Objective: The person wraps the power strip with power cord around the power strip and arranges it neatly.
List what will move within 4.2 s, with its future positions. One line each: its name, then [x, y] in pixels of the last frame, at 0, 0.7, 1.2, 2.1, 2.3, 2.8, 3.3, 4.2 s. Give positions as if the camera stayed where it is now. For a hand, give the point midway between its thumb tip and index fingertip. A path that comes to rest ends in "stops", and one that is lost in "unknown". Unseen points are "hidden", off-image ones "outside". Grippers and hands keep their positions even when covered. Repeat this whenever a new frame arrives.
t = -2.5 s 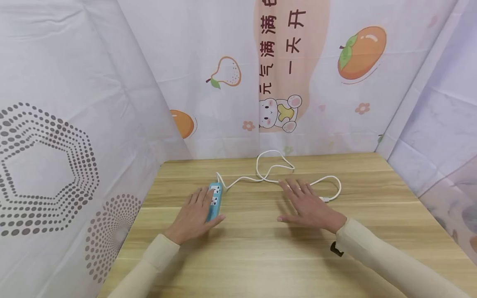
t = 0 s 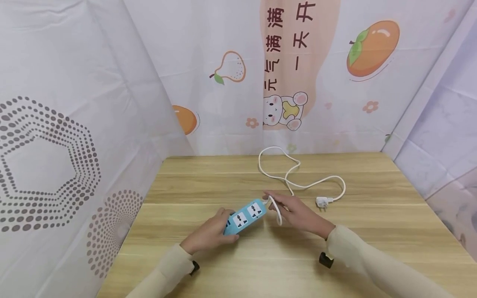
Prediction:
blue power strip with white cord: [245, 216] [244, 212] [246, 211] [243, 209] [242, 210] [243, 229] [248, 244] [246, 229]
left hand: [235, 226] [233, 221] [235, 221] [236, 214] [235, 214] [236, 233] [242, 248] [240, 234]
right hand: [267, 200] [270, 195] [270, 203] [261, 211] [261, 213] [261, 230] [261, 229] [259, 214]

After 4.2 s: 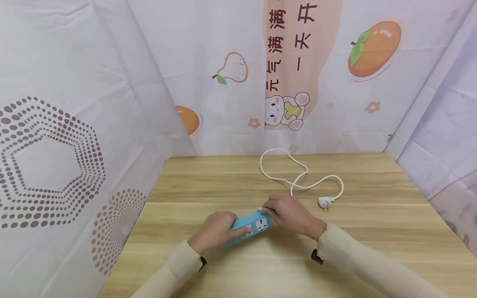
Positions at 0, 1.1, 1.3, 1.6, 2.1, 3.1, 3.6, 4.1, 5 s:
blue power strip with white cord: [247, 228] [244, 212] [245, 213] [244, 213] [242, 211] [250, 238] [251, 240] [252, 235] [246, 224]
left hand: [241, 233] [238, 213] [238, 213] [237, 214] [237, 213] [242, 246] [244, 246] [243, 241] [238, 230]
right hand: [260, 214] [261, 215] [262, 215] [261, 215] [263, 220] [264, 228] [260, 227] [260, 221] [255, 214]

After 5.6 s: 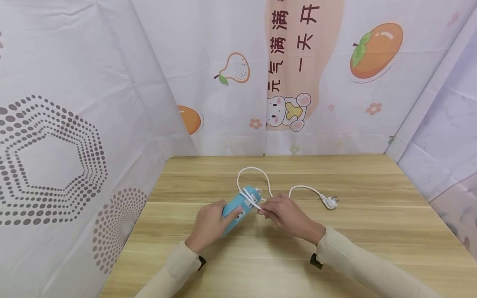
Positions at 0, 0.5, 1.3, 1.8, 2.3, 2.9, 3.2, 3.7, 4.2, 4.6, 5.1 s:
blue power strip with white cord: [241, 209] [243, 211] [245, 213] [245, 221] [249, 238] [251, 249] [252, 247] [253, 242] [253, 239] [249, 228] [243, 214]
left hand: [234, 216] [236, 214] [238, 218] [238, 225] [241, 243] [242, 252] [244, 251] [247, 246] [247, 243] [241, 234] [237, 219]
right hand: [257, 215] [259, 218] [259, 225] [263, 228] [266, 233] [261, 235] [261, 232] [263, 226] [264, 222] [260, 215] [260, 217]

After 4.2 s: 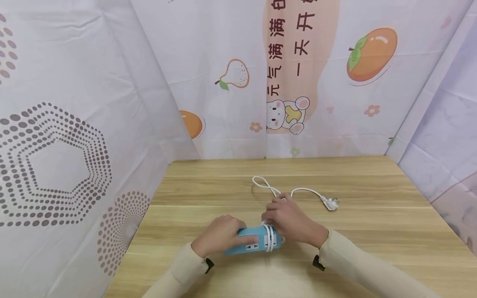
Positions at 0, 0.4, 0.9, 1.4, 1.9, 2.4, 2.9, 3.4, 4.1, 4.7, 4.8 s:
blue power strip with white cord: [253, 240] [250, 230] [244, 216] [243, 215] [244, 216] [244, 215] [245, 221] [244, 228] [245, 247] [253, 256] [253, 256]
left hand: [248, 244] [242, 235] [238, 221] [237, 217] [236, 217] [237, 218] [238, 222] [238, 229] [239, 247] [247, 257] [246, 257]
right hand: [264, 224] [260, 217] [260, 219] [261, 221] [261, 221] [259, 226] [261, 233] [261, 242] [263, 235] [258, 234] [258, 234]

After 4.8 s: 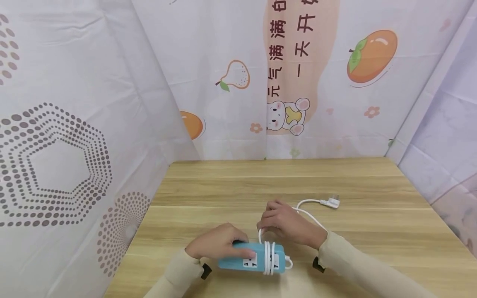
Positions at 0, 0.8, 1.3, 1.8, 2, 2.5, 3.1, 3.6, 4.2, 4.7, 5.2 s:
blue power strip with white cord: [253, 257] [254, 244] [251, 233] [244, 219] [243, 216] [240, 212] [239, 209] [236, 207] [247, 227] [251, 252] [252, 258]
left hand: [246, 259] [251, 247] [248, 235] [240, 223] [238, 219] [234, 214] [232, 210] [229, 208] [240, 230] [248, 255] [248, 260]
right hand: [257, 236] [258, 225] [257, 216] [256, 215] [256, 214] [256, 220] [258, 226] [261, 229] [266, 228] [262, 230] [260, 234]

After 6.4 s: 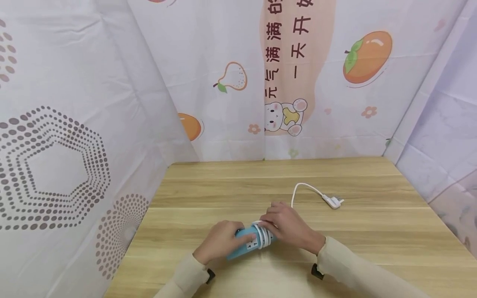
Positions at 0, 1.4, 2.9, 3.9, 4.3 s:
blue power strip with white cord: [250, 240] [239, 216] [245, 227] [245, 239] [246, 251]
left hand: [248, 242] [233, 216] [240, 230] [241, 242] [243, 253]
right hand: [258, 228] [260, 229] [257, 238] [263, 238] [263, 243]

